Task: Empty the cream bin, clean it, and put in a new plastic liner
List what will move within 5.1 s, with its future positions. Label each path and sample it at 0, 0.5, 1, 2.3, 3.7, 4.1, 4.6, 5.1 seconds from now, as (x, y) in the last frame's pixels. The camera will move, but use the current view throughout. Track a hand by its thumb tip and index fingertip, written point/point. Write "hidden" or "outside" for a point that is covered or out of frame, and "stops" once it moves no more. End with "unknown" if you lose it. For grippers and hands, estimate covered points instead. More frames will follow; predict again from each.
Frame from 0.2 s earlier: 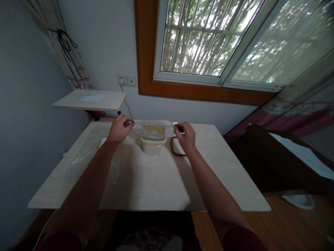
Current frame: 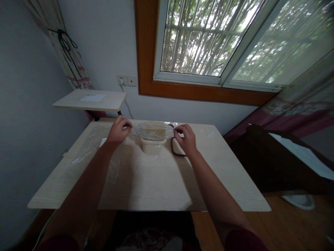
clear plastic liner with trash: (153, 130) (153, 134) (152, 135) (154, 133) (154, 131) (155, 130) (155, 138) (153, 134)
left hand: (132, 126)/(132, 127) (136, 128)/(136, 126) (133, 131)/(131, 132) (132, 133)/(129, 131) (136, 138)/(138, 135) (135, 139)/(135, 138) (133, 152)/(134, 152) (136, 135)/(135, 132)
right hand: (176, 132)/(174, 131) (170, 131)/(170, 126) (173, 134)/(174, 134) (177, 133)/(181, 134) (180, 129)/(183, 124) (179, 131)/(181, 125) (178, 133)/(178, 131) (174, 128)/(174, 125)

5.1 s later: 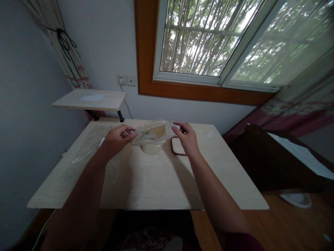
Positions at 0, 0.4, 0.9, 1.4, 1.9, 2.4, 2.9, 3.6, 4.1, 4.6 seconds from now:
left hand: (136, 134)/(135, 132) (131, 131)/(131, 132) (138, 141)/(136, 136) (133, 136)/(134, 130) (129, 133)/(130, 131) (124, 131)/(123, 129) (131, 143)/(133, 133) (132, 137)/(130, 137) (150, 126)/(146, 126) (154, 134)/(152, 122)
right hand: (174, 127)/(174, 125) (179, 128)/(178, 127) (178, 131)/(178, 131) (179, 133)/(178, 134) (181, 130)/(181, 130) (181, 129)/(182, 127) (183, 132)/(183, 126) (180, 133)/(182, 132) (172, 126)/(177, 126) (154, 131)/(156, 129)

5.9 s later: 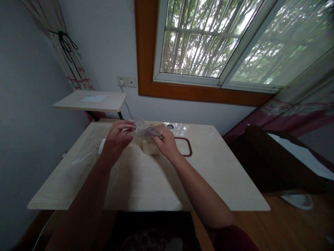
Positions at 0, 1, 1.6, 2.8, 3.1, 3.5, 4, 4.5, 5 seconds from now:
clear plastic liner with trash: (148, 132) (143, 134) (143, 134) (127, 122) (123, 125) (117, 140) (129, 145) (134, 146) (136, 146)
cream plastic bin: (152, 145) (152, 145) (153, 142) (159, 140) (165, 139) (171, 139) (180, 137) (185, 137) (186, 137)
brown bin rim ring: (182, 146) (182, 146) (182, 146) (182, 146) (182, 146) (186, 147) (194, 148) (198, 148) (201, 148)
left hand: (133, 138)/(133, 128) (143, 136)/(139, 126) (132, 132)/(128, 129) (79, 120)/(77, 126) (78, 120)/(80, 128) (93, 126)/(91, 128) (111, 127)/(107, 128) (120, 127)/(115, 128) (124, 127)/(120, 128)
right hand: (151, 134)/(148, 135) (151, 136)/(144, 132) (157, 142)/(160, 139) (168, 142)/(169, 141) (172, 143)/(173, 142) (179, 144)/(180, 143) (188, 142)/(190, 142) (198, 140)/(199, 140) (199, 141)/(199, 140)

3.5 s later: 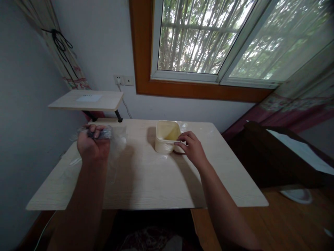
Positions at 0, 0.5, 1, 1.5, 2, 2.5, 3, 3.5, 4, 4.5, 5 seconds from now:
clear plastic liner with trash: (112, 139) (125, 144) (130, 146) (131, 146) (135, 146) (151, 148) (149, 162) (149, 162) (149, 157) (153, 153) (149, 154)
cream plastic bin: (168, 137) (177, 135) (182, 135) stops
brown bin rim ring: (182, 145) (191, 146) (195, 146) stops
left hand: (88, 126)/(85, 128) (106, 127)/(101, 127) (115, 127)/(110, 127) (119, 126)/(114, 127) (122, 127)/(117, 127) (142, 129)/(139, 127) (146, 131)/(144, 126) (139, 129)/(137, 125) (119, 125)/(116, 124) (156, 156)/(155, 151) (153, 152)/(150, 147)
right hand: (175, 142)/(177, 141) (185, 140)/(187, 140) (195, 138)/(196, 138) (196, 138)/(196, 138) (196, 139)/(196, 135) (153, 160)/(159, 133) (145, 161)/(150, 164) (147, 160)/(149, 163) (150, 158)/(152, 161) (152, 150)/(150, 150) (150, 156)/(149, 156)

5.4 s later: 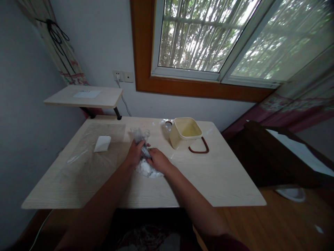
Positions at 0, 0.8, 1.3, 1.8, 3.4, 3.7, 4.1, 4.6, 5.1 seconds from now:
clear plastic liner with trash: (147, 158) (147, 160) (146, 161) (158, 149) (148, 150) stops
left hand: (146, 140)/(145, 140) (132, 129)/(129, 131) (133, 127)/(137, 125) (159, 168)/(158, 142) (147, 153)/(149, 148) (148, 153)/(148, 153) stops
right hand: (147, 160)/(146, 156) (148, 162)/(147, 159) (143, 150)/(142, 152) (164, 133)/(162, 140) (165, 139)/(165, 151) (164, 142)/(165, 151) (159, 146)/(159, 144) (159, 142)/(158, 147) (173, 143)/(169, 156)

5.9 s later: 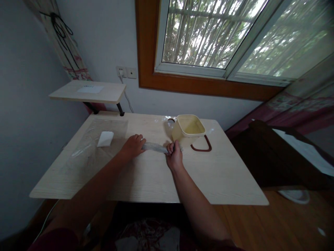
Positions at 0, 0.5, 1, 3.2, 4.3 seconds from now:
clear plastic liner with trash: (148, 146) (148, 145) (140, 145) (137, 143) (137, 142)
left hand: (145, 150)/(144, 143) (144, 147)/(149, 138) (158, 151)/(157, 150) (157, 143)/(158, 145) (158, 147)/(155, 150)
right hand: (178, 140)/(173, 151) (177, 140)/(174, 151) (175, 139)/(173, 150) (157, 144)/(157, 140) (159, 135)/(160, 141)

